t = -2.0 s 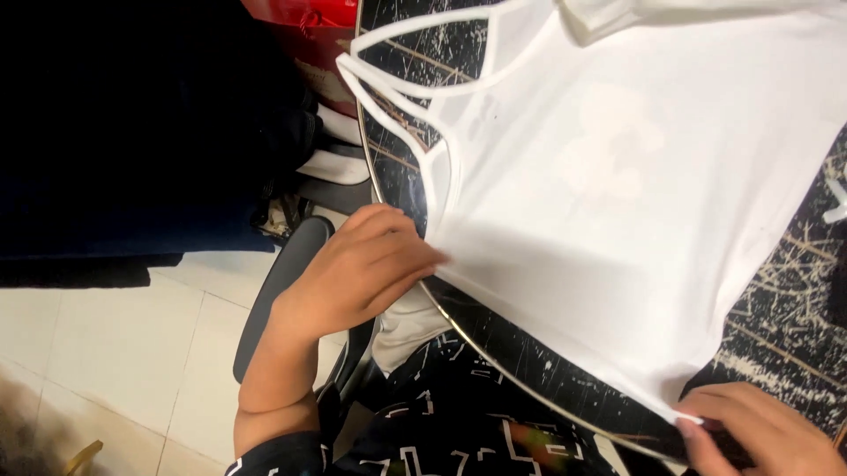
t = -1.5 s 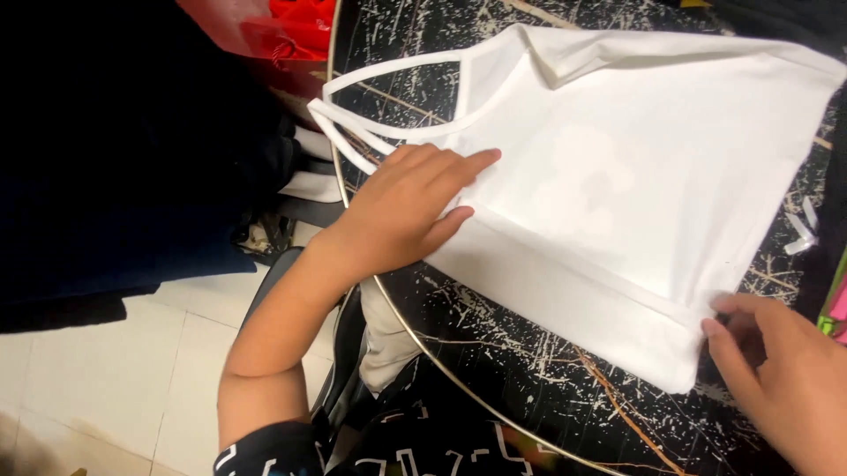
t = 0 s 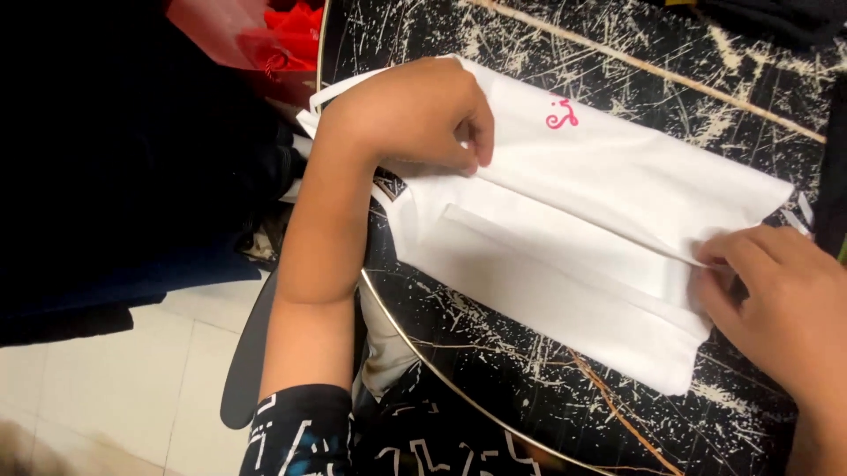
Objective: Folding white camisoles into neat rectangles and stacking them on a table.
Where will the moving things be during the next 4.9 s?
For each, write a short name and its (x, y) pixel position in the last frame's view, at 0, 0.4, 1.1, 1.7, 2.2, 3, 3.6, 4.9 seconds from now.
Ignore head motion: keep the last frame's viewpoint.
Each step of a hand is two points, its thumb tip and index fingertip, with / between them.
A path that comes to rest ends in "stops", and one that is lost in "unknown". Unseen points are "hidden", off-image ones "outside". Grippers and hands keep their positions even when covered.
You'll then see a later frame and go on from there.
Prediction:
white camisole with pink lettering and bow: (569, 225) (575, 221) (598, 211) (596, 209) (594, 213) (568, 213) (568, 217) (587, 208)
left hand: (465, 162)/(475, 167) (516, 146)/(503, 138) (512, 220)/(501, 226) (535, 179)/(524, 186) (526, 178)/(507, 193) (627, 407)/(572, 373) outside (502, 110)/(516, 56)
right hand: (708, 260)/(707, 258) (717, 282)/(725, 269) (722, 313)/(726, 288) (720, 283)/(737, 262) (711, 287)/(718, 276) (740, 275)/(744, 261) (710, 295)/(726, 278) (751, 255)/(766, 245)

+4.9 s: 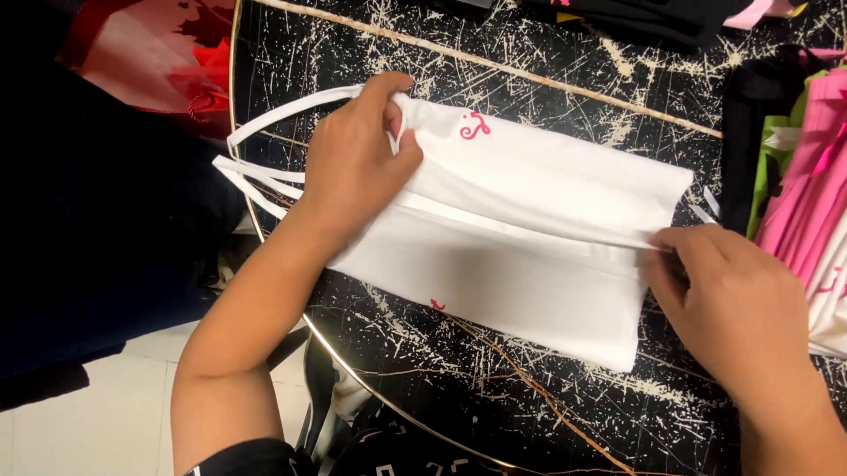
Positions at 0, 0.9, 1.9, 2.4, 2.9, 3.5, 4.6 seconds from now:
white camisole with pink lettering and bow: (496, 225) (497, 225) (498, 230) (494, 232) (476, 222) (449, 233) (375, 218)
left hand: (402, 138)/(405, 87) (451, 245)/(453, 231) (438, 203)/(445, 221) (464, 224)/(455, 219) (599, 373)/(614, 384) (587, 378)/(573, 392) (308, 297)/(307, 292)
right hand: (653, 254)/(665, 243) (648, 287)/(658, 282) (605, 292)/(623, 251) (529, 414)/(521, 318) (660, 227)/(651, 175) (594, 170)/(578, 135) (380, 136)/(391, 110)

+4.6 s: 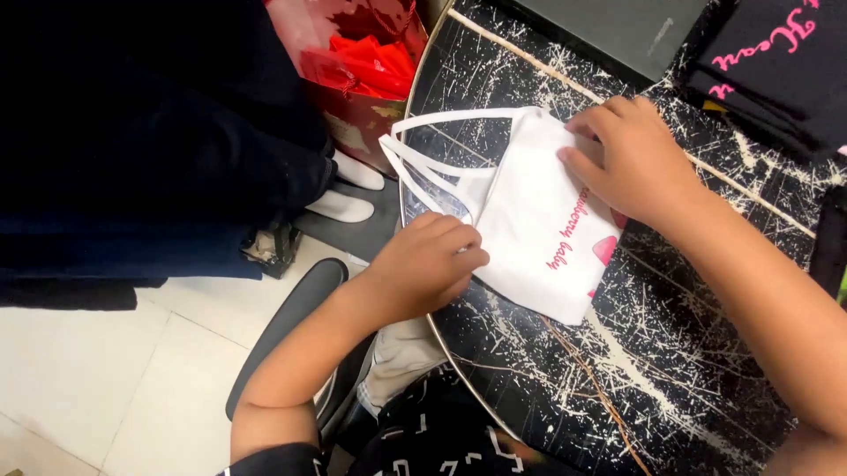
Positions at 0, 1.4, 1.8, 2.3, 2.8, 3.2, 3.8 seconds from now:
white camisole with pink lettering and bow: (543, 218) (562, 217) (636, 219) (550, 290) (583, 310) (582, 318) outside
left hand: (460, 269)/(471, 263) (583, 130)/(597, 135) (564, 244)/(577, 253) (473, 346)/(470, 322) (509, 295)/(489, 265) (525, 298)/(504, 286) outside
right hand: (564, 153)/(572, 136) (652, 203)/(660, 190) (656, 323)/(660, 312) (606, 295)/(635, 293) (663, 358)/(682, 367) (651, 335)/(673, 330) outside

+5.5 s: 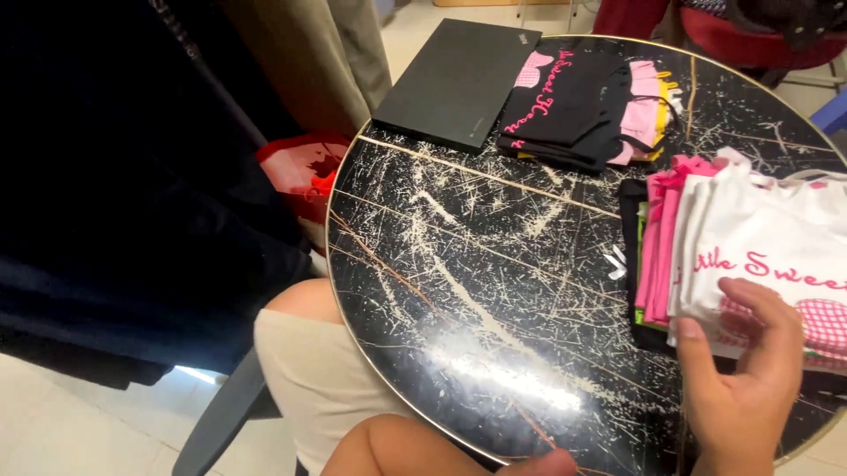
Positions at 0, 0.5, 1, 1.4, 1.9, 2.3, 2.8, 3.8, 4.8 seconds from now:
right hand: (686, 320)/(728, 288) (683, 321)/(718, 291) (681, 314)/(708, 292) (693, 295)/(718, 278) (665, 297)/(685, 287) (659, 328)/(660, 324) (548, 369)/(549, 356) (550, 391)/(552, 367) (552, 378)/(551, 359)

